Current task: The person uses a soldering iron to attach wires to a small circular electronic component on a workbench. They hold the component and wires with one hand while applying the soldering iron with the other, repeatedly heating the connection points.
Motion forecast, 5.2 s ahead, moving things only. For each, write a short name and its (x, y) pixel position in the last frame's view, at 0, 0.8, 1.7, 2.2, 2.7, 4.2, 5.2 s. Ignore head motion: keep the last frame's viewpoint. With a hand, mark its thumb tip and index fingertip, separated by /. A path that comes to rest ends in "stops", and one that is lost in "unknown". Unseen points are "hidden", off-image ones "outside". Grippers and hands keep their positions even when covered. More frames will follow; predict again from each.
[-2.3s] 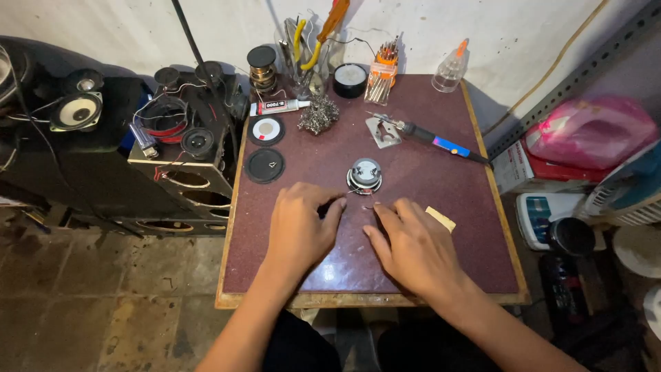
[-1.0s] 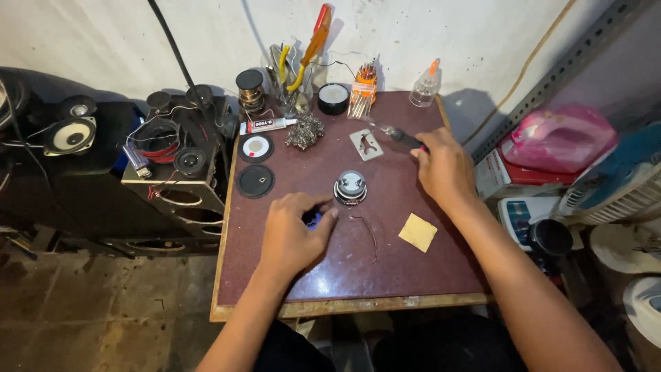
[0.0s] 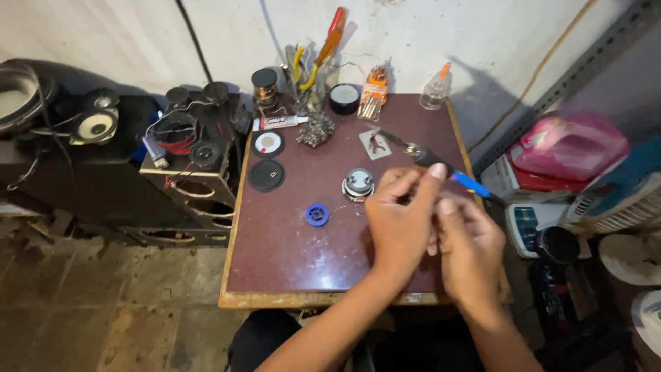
blue-handled soldering iron: (430, 161) (434, 179) (425, 183) (421, 185) (428, 185) (423, 181) (419, 183)
blue solder spool: (317, 215) (320, 213) (330, 205) (330, 206) hidden hidden hidden
left hand: (435, 170)/(435, 177) (339, 216)/(337, 204) (348, 202)/(347, 198) (348, 203)/(349, 199) (340, 194)/(351, 192) (355, 195)/(357, 191) (349, 201)/(354, 195)
right hand: (446, 203)/(434, 208) (453, 166)/(443, 177) (436, 167)/(437, 178) (430, 169)/(431, 177) (440, 170)/(439, 177) (431, 168)/(426, 176) (429, 171)/(424, 177)

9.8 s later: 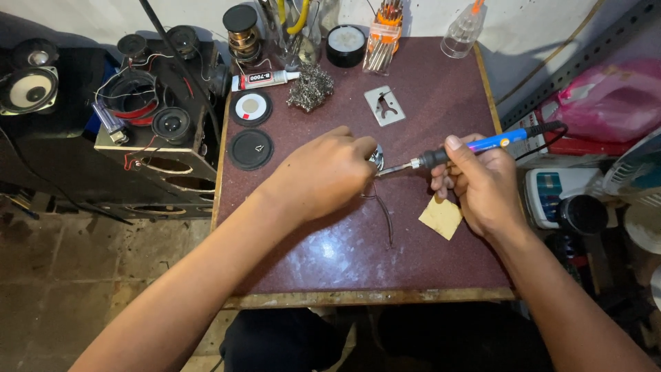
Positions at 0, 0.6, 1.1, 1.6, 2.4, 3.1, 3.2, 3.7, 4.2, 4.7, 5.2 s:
blue-handled soldering iron: (437, 157) (456, 153) (462, 149) (469, 145) (471, 138) (433, 115) (428, 113) (427, 116) (426, 112) stops
left hand: (357, 171)/(357, 177) (353, 179)/(351, 179) (331, 172)/(336, 161) (412, 251)/(402, 213) (378, 253)/(375, 253) (358, 241)/(355, 246) stops
right hand: (449, 140)/(442, 152) (472, 136)/(461, 146) (478, 129)/(465, 149) (484, 128)/(475, 145) (492, 125)/(471, 139) (448, 106)/(433, 111) (444, 109)/(429, 112) (437, 116)/(438, 110) (440, 105)/(436, 108) stops

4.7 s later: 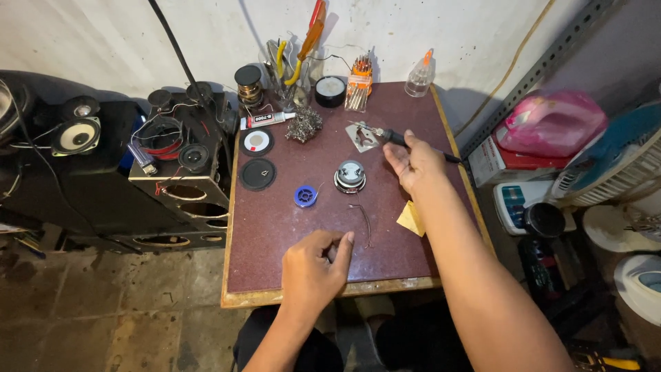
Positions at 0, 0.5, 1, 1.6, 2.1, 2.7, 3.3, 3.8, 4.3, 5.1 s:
short red and black wire: (367, 219) (367, 219) (367, 219) (367, 219) (367, 219) (367, 219) (350, 212) (359, 219) (369, 218) (363, 215)
left hand: (348, 239)/(345, 246) (347, 238)/(345, 243) (321, 181)/(319, 207) (250, 91)/(270, 102) (244, 102)/(262, 110) (242, 105)/(259, 113) (339, 216)/(339, 201) (346, 204)/(346, 200) (323, 196)/(317, 183) (325, 190)/(326, 191)
right hand: (406, 134)/(405, 138) (406, 133)/(405, 135) (342, 231)/(344, 224) outside/(260, 358) outside outside (355, 211)/(354, 199) (355, 208)/(354, 202) (359, 204)/(360, 198) (360, 210)/(358, 197)

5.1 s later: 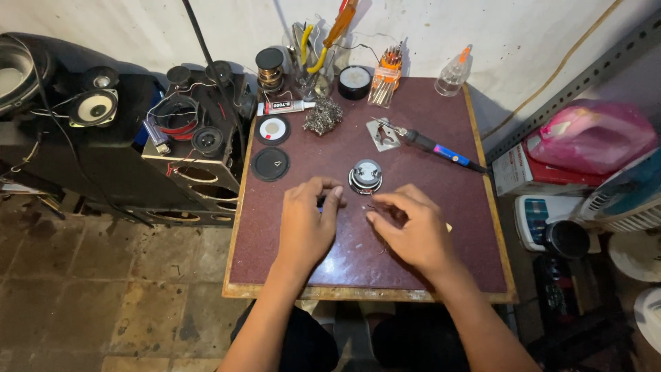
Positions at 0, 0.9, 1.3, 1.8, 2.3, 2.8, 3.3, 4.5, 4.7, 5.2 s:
short red and black wire: (376, 220) (382, 222) (382, 222) (375, 224) (372, 223) (372, 224) (372, 223) (379, 222) (377, 210) (387, 209)
left hand: (339, 191)/(340, 191) (341, 206)/(340, 204) (342, 209)/(342, 206) (335, 201)/(336, 199) (346, 208)/(348, 204) (348, 206)/(349, 203) (349, 207)/(350, 203) (346, 206)/(346, 203) (347, 202)/(347, 199) (347, 203)/(347, 194)
right hand: (373, 214)/(373, 200) (397, 201)/(392, 194) (407, 195)/(403, 189) (370, 217)/(363, 213) (367, 224)/(363, 218) (366, 222)/(360, 215) (366, 223)/(360, 215) (377, 211)/(368, 216) (382, 217)/(380, 208) (393, 213)/(394, 206)

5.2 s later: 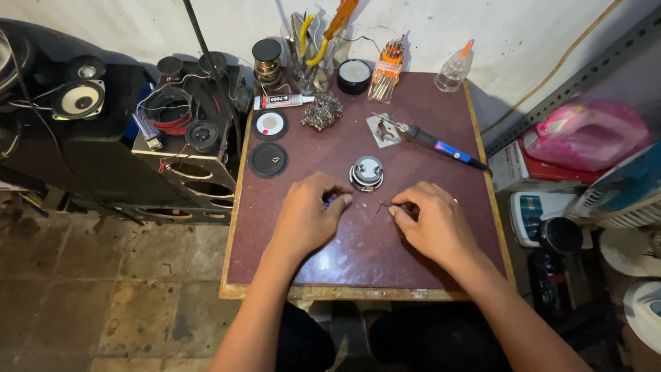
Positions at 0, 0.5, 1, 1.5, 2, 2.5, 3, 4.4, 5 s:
blue-handled soldering iron: (424, 137) (424, 137) (424, 137) (424, 137) (424, 137) (424, 137) (425, 138) (437, 244) (446, 241)
blue solder spool: (327, 199) (326, 201) (325, 202) (323, 203) (333, 208) stops
short red and black wire: (389, 207) (388, 208) (384, 208) (384, 207) (375, 209) (391, 216) stops
left hand: (349, 201)/(350, 192) (377, 219)/(370, 213) (374, 218)/(371, 213) (346, 202)/(348, 197) (356, 214)/(354, 206) (361, 213)/(358, 205) stops
right hand: (396, 211)/(396, 204) (392, 210)/(392, 207) (391, 210)/(389, 209) (387, 214)/(389, 206) (375, 211)/(379, 202) (408, 173)/(416, 159) (430, 150)/(434, 135) (451, 263)/(445, 239) (458, 260)/(456, 236)

